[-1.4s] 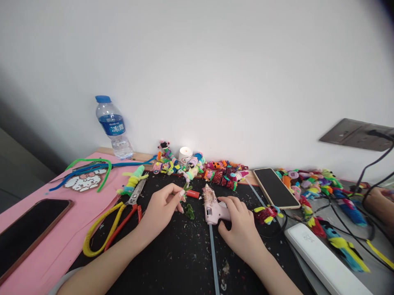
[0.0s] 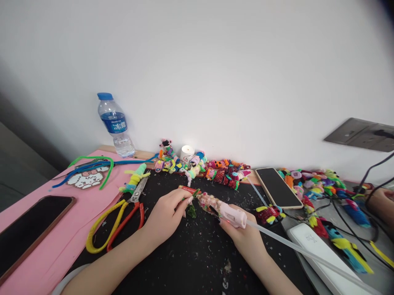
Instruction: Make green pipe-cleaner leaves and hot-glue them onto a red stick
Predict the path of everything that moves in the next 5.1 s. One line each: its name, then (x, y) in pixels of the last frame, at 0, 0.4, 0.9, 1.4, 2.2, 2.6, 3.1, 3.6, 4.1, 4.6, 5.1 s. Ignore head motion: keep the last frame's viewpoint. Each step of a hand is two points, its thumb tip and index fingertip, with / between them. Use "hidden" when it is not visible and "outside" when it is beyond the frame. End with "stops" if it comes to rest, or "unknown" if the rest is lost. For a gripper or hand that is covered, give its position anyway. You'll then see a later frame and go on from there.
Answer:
right hand: (220, 218)/(220, 218) (220, 218)/(223, 220) (220, 217)/(222, 219) (221, 216)/(222, 216) (225, 212)/(224, 212) (220, 218)/(220, 214) (218, 218)/(220, 218) (221, 215)/(221, 214) (222, 214)/(221, 214) (219, 216)/(220, 216) (218, 219)/(219, 220)

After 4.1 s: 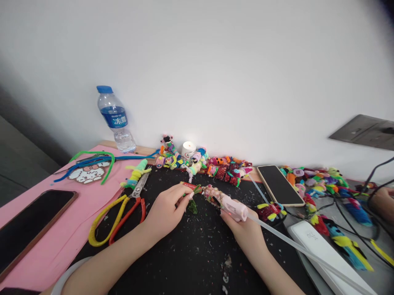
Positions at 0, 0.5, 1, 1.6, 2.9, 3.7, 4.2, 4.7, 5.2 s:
pink hot glue gun: (229, 205) (227, 207) (225, 209) (227, 208) (212, 201) stops
green pipe-cleaner leaf: (198, 189) (198, 190) (198, 191) (198, 190) (208, 212) (208, 216) stops
left hand: (189, 195)/(193, 198) (189, 195)/(194, 197) (190, 196)/(194, 198) (190, 196)/(193, 197) (204, 213)/(202, 222) (205, 216)/(203, 225) stops
right hand: (223, 210)/(223, 210) (221, 212)/(222, 213) (219, 215)/(220, 216) (220, 214)/(221, 213) (218, 218)/(212, 203) (219, 216)/(212, 215) stops

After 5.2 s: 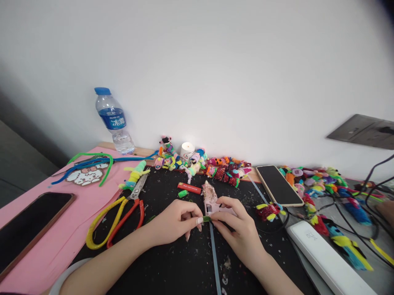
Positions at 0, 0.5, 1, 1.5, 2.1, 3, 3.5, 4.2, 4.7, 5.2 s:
left hand: (203, 219)/(202, 227) (201, 221)/(208, 218) (201, 220)/(204, 221) (201, 220)/(204, 223) (201, 220)/(202, 224) (201, 219)/(205, 223) (202, 219)/(202, 226) stops

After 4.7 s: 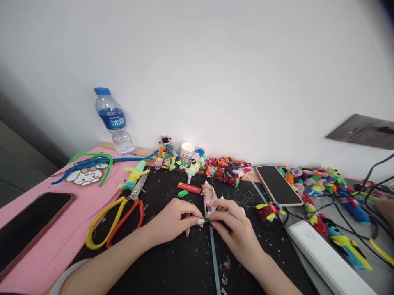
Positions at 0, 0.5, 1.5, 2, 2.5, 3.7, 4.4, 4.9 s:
green pipe-cleaner leaf: (206, 220) (206, 220) (194, 203) stops
green pipe-cleaner leaf: hidden hidden hidden hidden (151, 222) (206, 221) stops
left hand: (202, 220)/(201, 227) (203, 222)/(201, 228) (189, 201)/(197, 201) (183, 192)/(192, 189) (163, 210)/(153, 208) (207, 224)/(203, 213) (212, 230)/(207, 218) (208, 220)/(208, 216)
right hand: (215, 221)/(208, 219) (215, 220)/(209, 220) (222, 215)/(215, 208) (225, 212)/(218, 209) (229, 209)/(225, 214) (215, 230)/(207, 227) (218, 228)/(211, 226) (219, 225)/(211, 224)

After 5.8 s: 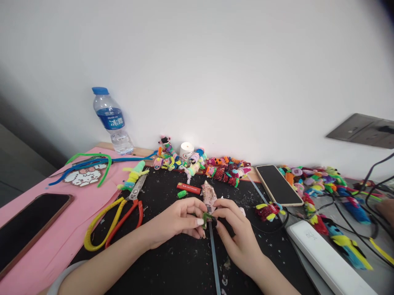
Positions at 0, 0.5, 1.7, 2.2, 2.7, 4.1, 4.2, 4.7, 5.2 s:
pink hot glue gun: (209, 199) (209, 199) (209, 199) (209, 199) (209, 199) (226, 210) stops
green pipe-cleaner leaf: (207, 218) (206, 216) (210, 221) (211, 217) (209, 209) (197, 190) stops
left hand: (207, 222)/(207, 214) (208, 220)/(207, 223) (207, 223)/(207, 236) (201, 218)/(210, 218) (198, 209)/(204, 215) (188, 199)/(193, 199) stops
right hand: (220, 222)/(212, 219) (218, 223)/(211, 222) (219, 220)/(216, 226) (222, 217)/(218, 222) (224, 214)/(217, 205) (218, 216)/(220, 218) (218, 216)/(221, 219) (219, 216)/(224, 222) (220, 215)/(227, 222)

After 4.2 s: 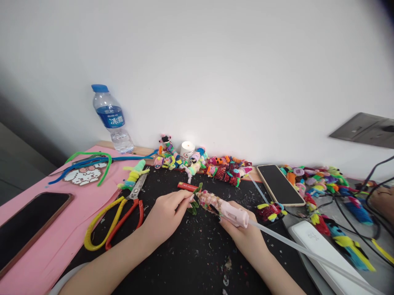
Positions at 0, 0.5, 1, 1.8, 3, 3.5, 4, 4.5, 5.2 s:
pink hot glue gun: (228, 211) (229, 210) (230, 208) (230, 207) (218, 203) (215, 200) stops
green pipe-cleaner leaf: (198, 190) (198, 190) (198, 190) (198, 190) (198, 190) (208, 207) (206, 209) (213, 222) (214, 226)
left hand: (188, 199)/(194, 199) (188, 199)/(194, 199) (189, 200)/(194, 201) (190, 201)/(194, 201) (189, 200)/(194, 199) (201, 211)/(203, 223) (202, 213)/(204, 223) (201, 223)/(209, 226) (202, 226)/(210, 225)
right hand: (220, 216)/(222, 219) (220, 216)/(226, 222) (221, 215)/(228, 222) (221, 213)/(226, 218) (229, 214)/(224, 195) (220, 229)/(212, 200) (218, 233)/(208, 204) (222, 220)/(214, 224) (219, 229)/(214, 235)

